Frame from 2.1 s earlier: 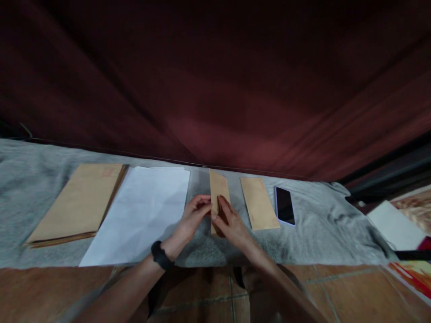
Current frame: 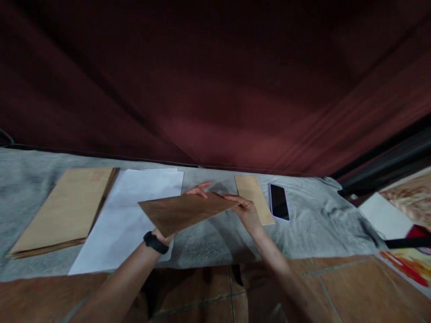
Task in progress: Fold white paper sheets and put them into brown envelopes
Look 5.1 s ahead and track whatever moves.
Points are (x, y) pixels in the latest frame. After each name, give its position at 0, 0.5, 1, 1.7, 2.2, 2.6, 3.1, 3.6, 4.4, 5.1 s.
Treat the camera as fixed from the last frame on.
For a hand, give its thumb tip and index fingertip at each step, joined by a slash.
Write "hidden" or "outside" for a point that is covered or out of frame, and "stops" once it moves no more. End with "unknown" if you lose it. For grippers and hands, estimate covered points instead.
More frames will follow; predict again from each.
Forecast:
brown envelope: (187, 211) (218, 176) (217, 198) (217, 206) (217, 205) (217, 203) (217, 206) (217, 205) (219, 201) (249, 194)
left hand: (201, 197)/(207, 198) (216, 205)/(212, 200) (213, 221)/(204, 212) (211, 225)/(204, 220) (207, 223)/(203, 220) unknown
right hand: (227, 204)/(225, 199) (224, 207)/(224, 207) (230, 210)/(229, 202) (218, 196)/(221, 184) (207, 208)/(207, 194) (202, 227)/(198, 212) (211, 200)/(215, 187) (205, 211)/(208, 196) (211, 218)/(205, 208) (273, 190)/(267, 183)

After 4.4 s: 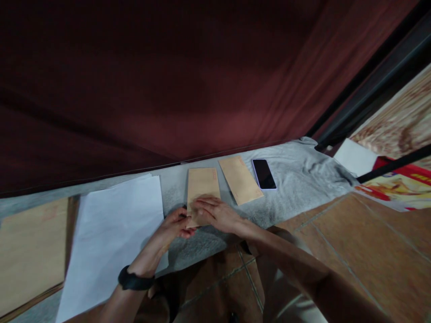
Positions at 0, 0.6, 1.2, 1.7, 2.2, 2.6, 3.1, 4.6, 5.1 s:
brown envelope: (203, 194) (231, 178) (238, 177) stops
white paper sheet: (116, 240) (116, 240) (116, 240) (116, 240) (116, 240) (116, 240) (117, 239) (201, 200) (199, 200)
left hand: (197, 217)/(191, 218) (230, 197)/(224, 199) (236, 196)/(233, 196) (216, 196)/(214, 191) (170, 218)/(151, 210) (163, 220)/(155, 217) (155, 216)/(157, 215) (155, 210)/(162, 199) (176, 205)/(171, 198)
right hand: (200, 213)/(192, 205) (254, 166)/(247, 161) (251, 166)/(244, 163) (227, 179)/(221, 176) (192, 207)/(191, 206) (183, 212)/(181, 211) (180, 205)/(178, 208) (212, 184)/(211, 178) (212, 184)/(210, 179)

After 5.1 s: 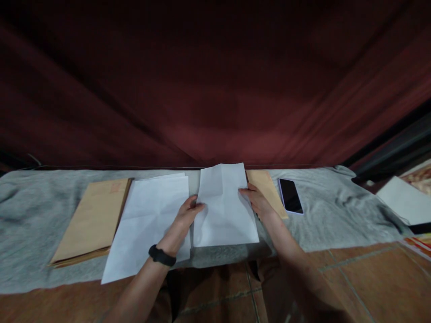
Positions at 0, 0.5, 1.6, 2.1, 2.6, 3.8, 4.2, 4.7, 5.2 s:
left hand: (204, 205)/(199, 197) (201, 211)/(193, 197) (213, 205)/(215, 190) (212, 200)/(213, 188) (210, 197)/(205, 185) (214, 194)/(215, 182) (213, 197)/(210, 184) (220, 223)/(222, 206) (220, 239)/(218, 215)
right hand: (239, 193)/(237, 188) (239, 195)/(239, 182) (215, 202)/(214, 191) (217, 198)/(215, 189) (226, 194)/(228, 183) (215, 191)/(215, 182) (224, 194)/(226, 183) (225, 219)/(223, 203) (233, 222)/(230, 206)

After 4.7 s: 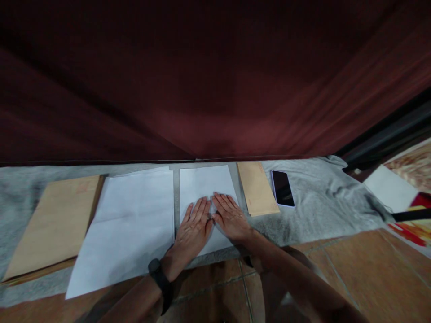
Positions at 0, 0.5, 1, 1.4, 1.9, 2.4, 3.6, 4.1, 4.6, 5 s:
white paper sheet: (209, 206) (209, 206) (209, 206) (208, 206) (207, 207) (205, 202) (203, 194) stops
left hand: (210, 221)/(211, 203) (209, 238)/(207, 212) (191, 257)/(212, 231) (194, 244)/(207, 237) (191, 238)/(195, 230) (189, 214)/(189, 214) (181, 197)/(177, 204) (180, 191)/(178, 197) (180, 190)/(176, 194) (182, 191)/(176, 192)
right hand: (214, 216)/(212, 199) (223, 218)/(220, 201) unknown

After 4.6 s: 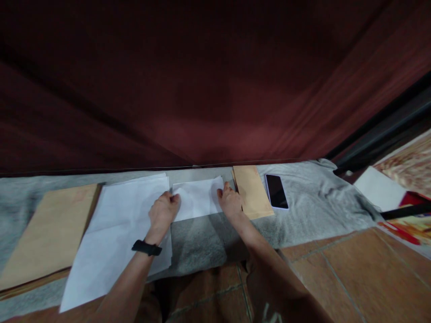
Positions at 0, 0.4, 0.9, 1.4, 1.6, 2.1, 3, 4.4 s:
left hand: (176, 197)/(173, 200) (178, 197)/(172, 199) (177, 200)/(172, 195) (206, 198)/(199, 187) (201, 199)/(193, 187) (193, 200)/(185, 188) (206, 196)/(204, 184) (195, 203)/(190, 190)
right hand: (221, 191)/(227, 186) (211, 193)/(212, 182) (200, 203)/(200, 191) (206, 202)/(201, 190) (205, 201)/(204, 189) (217, 195)/(220, 185) (205, 200)/(202, 187) (218, 196)/(220, 185)

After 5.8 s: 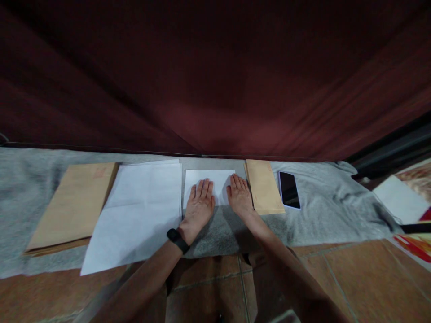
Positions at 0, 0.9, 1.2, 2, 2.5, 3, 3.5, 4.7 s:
left hand: (212, 198)/(212, 184) (218, 186)/(212, 175) (213, 185)/(209, 174) (207, 185)/(201, 173) (204, 189)/(198, 175) (208, 194)/(206, 180) (207, 195)/(203, 180) (207, 196)/(216, 184)
right hand: (229, 187)/(230, 177) (217, 191)/(214, 180) (215, 190)/(214, 180) (223, 187)/(228, 175) (226, 188)/(230, 176) (215, 199)/(214, 186) (223, 197)/(225, 183) (222, 195)/(213, 186)

